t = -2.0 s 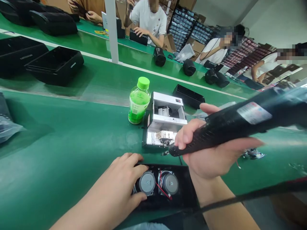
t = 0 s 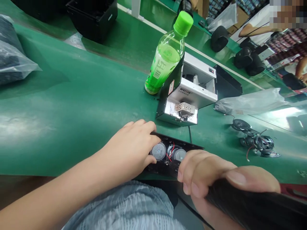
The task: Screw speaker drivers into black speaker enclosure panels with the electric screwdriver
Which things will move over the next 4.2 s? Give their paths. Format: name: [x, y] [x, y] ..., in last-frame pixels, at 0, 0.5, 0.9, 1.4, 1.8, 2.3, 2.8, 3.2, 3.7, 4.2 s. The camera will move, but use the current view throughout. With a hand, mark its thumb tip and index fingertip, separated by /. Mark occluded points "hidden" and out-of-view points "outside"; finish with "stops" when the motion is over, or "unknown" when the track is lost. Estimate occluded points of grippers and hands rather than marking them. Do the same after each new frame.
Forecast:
black electric screwdriver: [249, 203] hidden hidden hidden outside [237, 124] [223, 122] [231, 117] hidden hidden
left hand: [153, 158]/[157, 147] [154, 165]/[155, 149] [146, 156]/[158, 139] [139, 166]/[140, 126] [145, 170]/[147, 127] [154, 176]/[149, 126] [155, 176]/[150, 126] [155, 173]/[151, 126] [153, 173]/[151, 127] [150, 169]/[148, 127]

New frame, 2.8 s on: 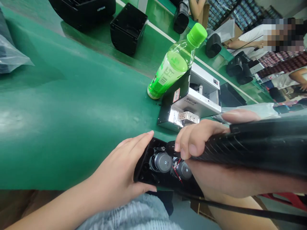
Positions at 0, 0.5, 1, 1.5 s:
black electric screwdriver: [249, 146] [264, 145] hidden hidden
left hand: [156, 187]/[153, 133] [156, 184]/[155, 134] [153, 184]/[154, 134] [149, 179]/[150, 134]

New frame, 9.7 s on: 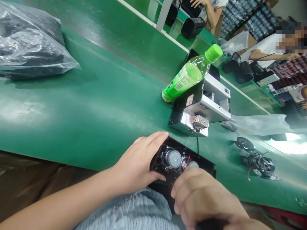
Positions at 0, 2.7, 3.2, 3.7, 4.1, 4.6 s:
black speaker enclosure with two drivers: [182, 165] hidden [183, 44] stops
black speaker enclosure panel: hidden hidden hidden [152, 152] [179, 165] [179, 165]

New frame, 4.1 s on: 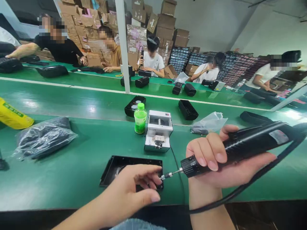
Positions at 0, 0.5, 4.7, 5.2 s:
black electric screwdriver: [240, 146] [197, 152] [180, 131] [180, 131]
round silver speaker driver: hidden hidden [129, 170] [136, 170]
round silver speaker driver: hidden hidden [201, 160] [210, 159]
left hand: [157, 188]/[160, 168] [164, 185]/[160, 184] [125, 174]/[132, 159] unknown
right hand: [281, 150]/[233, 129] outside/[225, 142] [200, 162]/[202, 162] [209, 163]/[211, 155]

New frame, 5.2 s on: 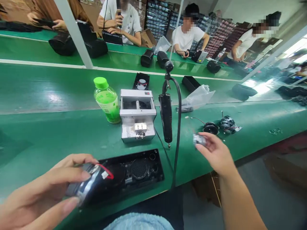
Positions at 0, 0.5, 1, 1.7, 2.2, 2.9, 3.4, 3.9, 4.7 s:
black electric screwdriver: [166, 117] [166, 117] [166, 117] [166, 117] [166, 117] [166, 117] [166, 117] [166, 117] [184, 111]
round silver speaker driver: [109, 180] [119, 174] [118, 176] [119, 176] [118, 175] stops
round silver speaker driver: [200, 141] [153, 170] [154, 166] [141, 172] [140, 167] stops
right hand: [199, 145]/[199, 136] [157, 180]/[150, 161] [158, 175]/[155, 154] [147, 180]/[140, 166] [145, 176]/[138, 167] [141, 178]/[137, 167] [142, 178]/[136, 166] unknown

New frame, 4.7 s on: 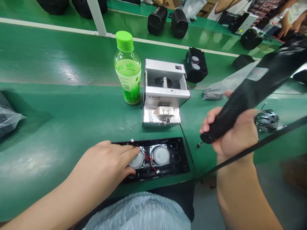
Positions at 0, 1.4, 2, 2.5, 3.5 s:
black electric screwdriver: [249, 93] [235, 52] [289, 135] [242, 122] [230, 122]
black speaker enclosure panel: [148, 160] [147, 160] [141, 164] [139, 165] [138, 165]
left hand: [128, 160]/[137, 154] [148, 166]/[154, 159] [156, 165]/[161, 151] stops

